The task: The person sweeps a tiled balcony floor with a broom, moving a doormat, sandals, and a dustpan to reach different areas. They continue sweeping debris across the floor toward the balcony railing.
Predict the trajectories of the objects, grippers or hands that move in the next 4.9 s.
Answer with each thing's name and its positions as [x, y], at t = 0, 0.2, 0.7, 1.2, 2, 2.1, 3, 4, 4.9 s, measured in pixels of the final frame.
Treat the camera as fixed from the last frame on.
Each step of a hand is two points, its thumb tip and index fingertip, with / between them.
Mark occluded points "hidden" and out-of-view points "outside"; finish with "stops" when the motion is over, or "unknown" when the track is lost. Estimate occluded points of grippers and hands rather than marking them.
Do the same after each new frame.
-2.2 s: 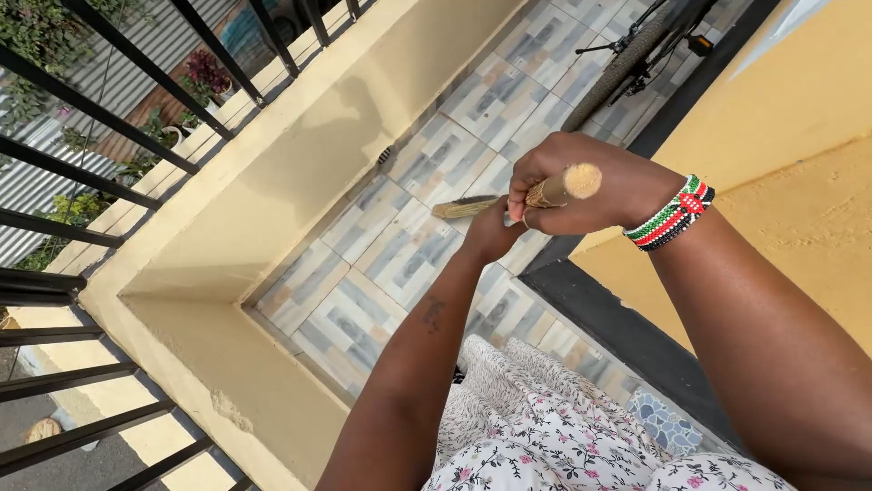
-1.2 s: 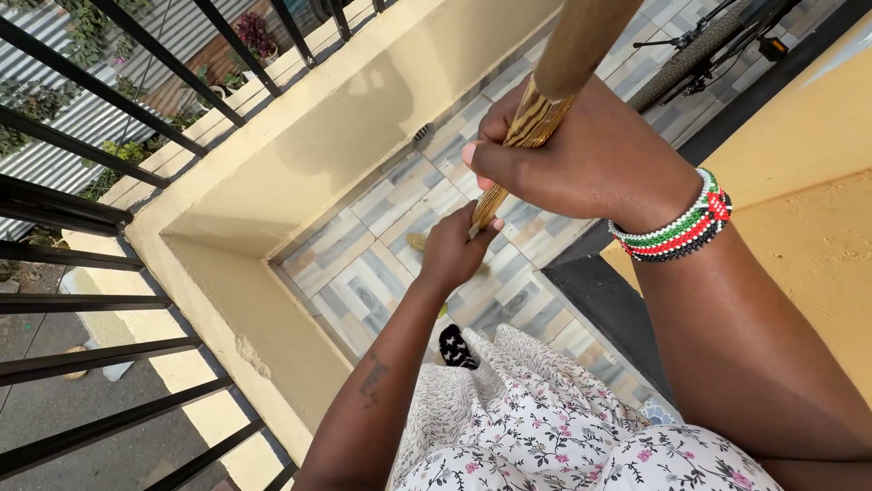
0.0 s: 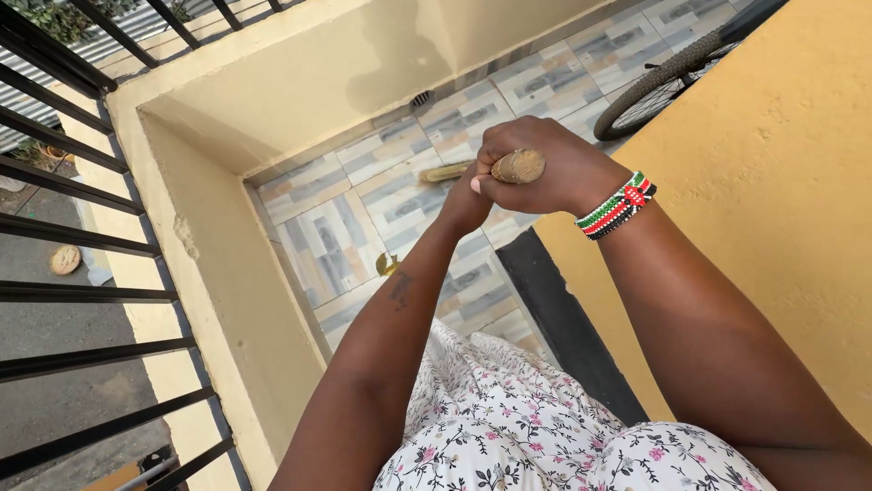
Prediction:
wooden-handled broom: [488, 168] [507, 172] [474, 177] [461, 152] [459, 167] [448, 165] [407, 211] [434, 182] [374, 245]
left hand: [505, 171]/[512, 153] [523, 201]/[520, 182] [485, 209]/[471, 205] [468, 181]/[461, 165] [467, 196]/[456, 188] [456, 192]/[442, 174] [432, 241]/[416, 236] [458, 218]/[444, 207] [393, 260]/[382, 247]
right hand: [480, 187]/[492, 174] [496, 184]/[505, 179] [460, 143]/[468, 150] [443, 158]/[452, 152] [434, 140]/[451, 142] [427, 160]/[444, 160] [351, 211]/[379, 196] [418, 202]/[419, 197] [357, 291]/[363, 276]

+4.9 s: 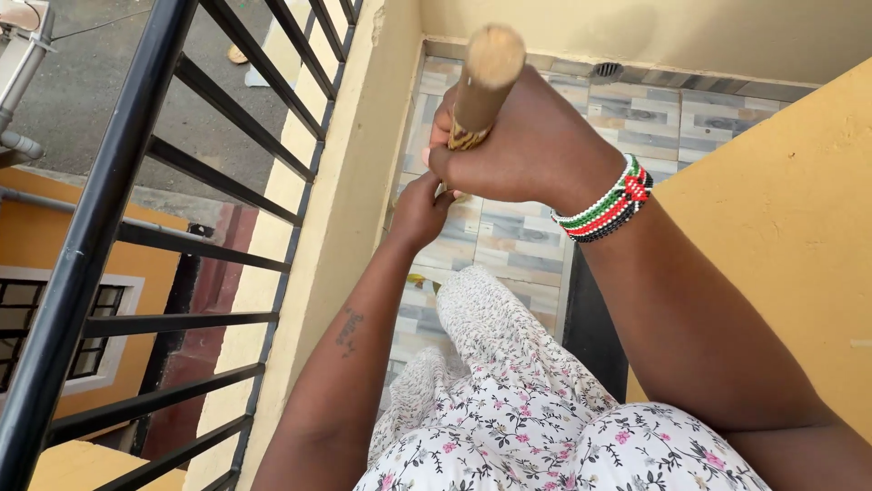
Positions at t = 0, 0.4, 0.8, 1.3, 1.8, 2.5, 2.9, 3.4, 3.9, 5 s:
wooden-handled broom: [458, 153] [466, 188] [496, 183] [462, 178] [490, 184] [528, 188] [578, 189] [594, 196] [593, 197] [498, 219]
left hand: [455, 188]/[452, 172] [470, 199]/[474, 189] [491, 218]/[478, 209] [468, 177]/[472, 167] [488, 224]/[471, 219] [501, 211]/[509, 173] [555, 227]/[565, 180] [551, 238]/[577, 192] [549, 246]/[546, 228] [496, 243]/[487, 237]
right hand: [440, 157]/[450, 151] [455, 216]/[459, 206] [483, 170]/[488, 165] [446, 186]/[454, 179] [468, 140]/[483, 163] [529, 203]/[540, 199] [584, 206]/[599, 201] [599, 176]/[614, 188] [612, 126]/[614, 160] [493, 200]/[510, 217]

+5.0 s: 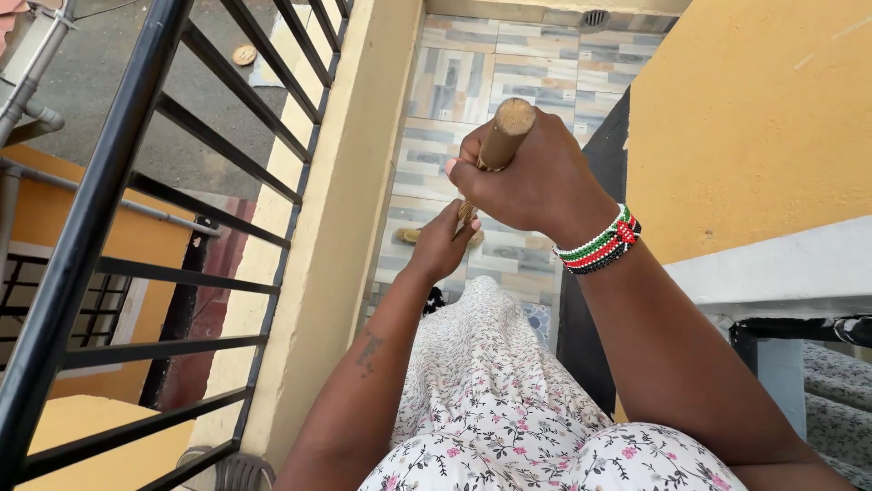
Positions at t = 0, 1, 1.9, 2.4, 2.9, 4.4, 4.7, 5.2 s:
wooden-handled broom: [473, 194] [536, 194] [552, 189] [450, 215] [449, 224] [486, 215] [526, 239] [545, 247]
left hand: [477, 220]/[470, 216] [518, 227]/[525, 181] [531, 227]/[520, 209] [455, 218]/[461, 209] [457, 267]/[453, 256] [491, 232]/[479, 191] [532, 270]/[517, 212] [530, 293]/[534, 267]
right hand: [456, 167]/[475, 185] [539, 212]/[552, 204] [553, 129]/[565, 155] [428, 236]/[442, 231] [423, 197]/[439, 195] [482, 237]/[494, 222] [525, 267]/[536, 258] [545, 211]/[559, 234]

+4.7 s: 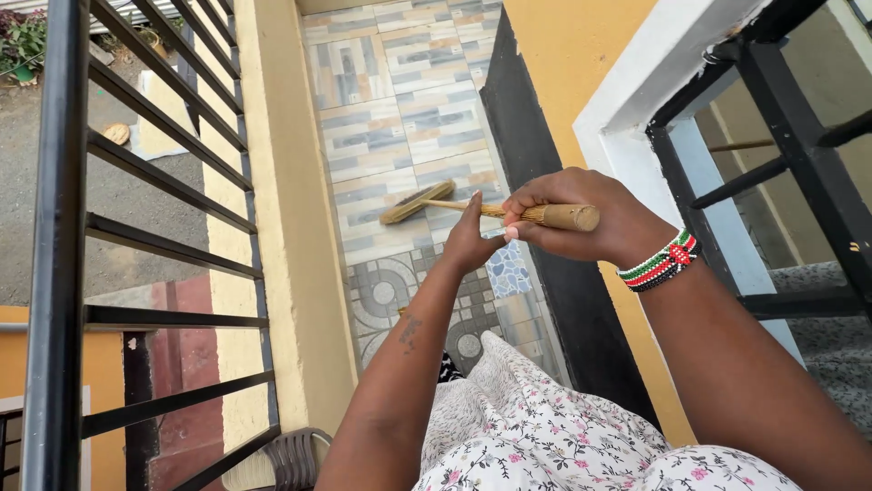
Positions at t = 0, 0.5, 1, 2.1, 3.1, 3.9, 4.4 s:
wooden-handled broom: [496, 211] [517, 212] [498, 215] [454, 227] [428, 241] [438, 272] [444, 278]
left hand: [509, 239]/[476, 190] [517, 260]/[511, 235] [506, 234]/[494, 235] [448, 230]/[447, 210] [430, 253]/[423, 231] [443, 276]/[432, 248] [445, 281]/[436, 256]
right hand: [510, 236]/[515, 224] [512, 177]/[531, 194] [481, 178]/[505, 191] [442, 242]/[456, 245] [407, 265]/[423, 269] [420, 312]/[435, 316] [429, 319]/[444, 323]

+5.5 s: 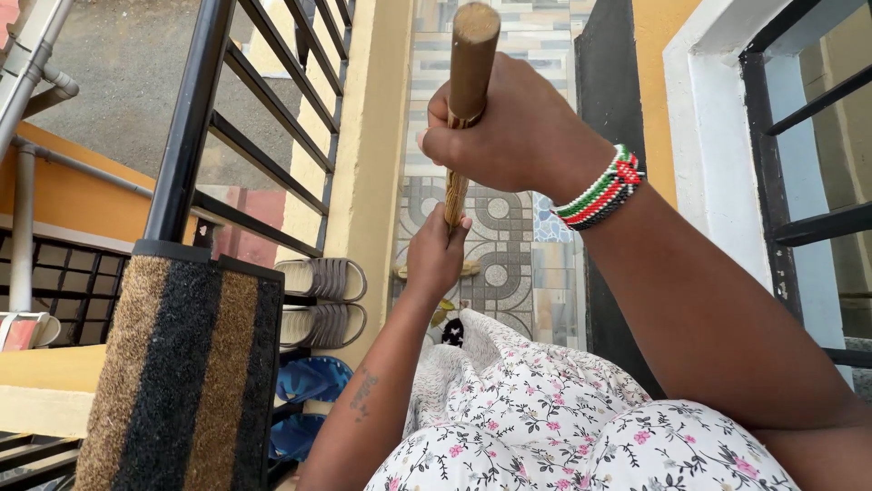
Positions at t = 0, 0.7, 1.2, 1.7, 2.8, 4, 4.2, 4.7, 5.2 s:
wooden-handled broom: [456, 188] [533, 223] [561, 225] [552, 228] [482, 217] [517, 208] [526, 224] [591, 259] [643, 288]
left hand: [468, 220]/[453, 222] [530, 250]/[512, 203] [562, 261]/[550, 238] [536, 267]/[524, 257] [486, 264]/[468, 263] [518, 222]/[498, 187] [525, 246]/[508, 202] [581, 297]/[570, 258] [589, 321]/[577, 306]
right hand: [431, 136]/[453, 145] [542, 249]/[549, 242] [566, 196]/[580, 201] [561, 169]/[594, 197] [458, 167]/[478, 177] [533, 223]/[548, 221] [547, 261]/[556, 246] [593, 239]/[614, 250] [679, 244]/[694, 282]

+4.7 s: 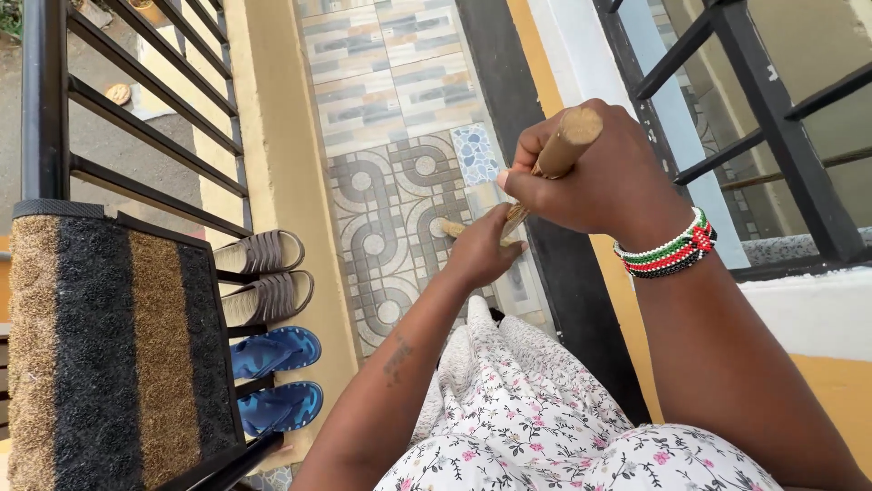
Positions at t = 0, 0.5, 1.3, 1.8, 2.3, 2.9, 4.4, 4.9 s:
wooden-handled broom: [522, 205] [563, 222] [568, 275] [524, 275] [475, 252] [442, 284] [473, 283] [470, 316]
left hand: [525, 246]/[510, 208] [529, 267]/[516, 253] [565, 305]/[547, 255] [514, 301]/[490, 295] [478, 272]/[476, 251] [456, 301]/[442, 297] [482, 279]/[483, 260] [488, 324]/[474, 319]
right hand: [507, 180]/[529, 188] [567, 166]/[590, 203] [559, 278]/[586, 290] [528, 247]/[573, 278] [455, 268]/[481, 276] [410, 248]/[460, 265] [458, 321]/[470, 320] [424, 306]/[461, 312]

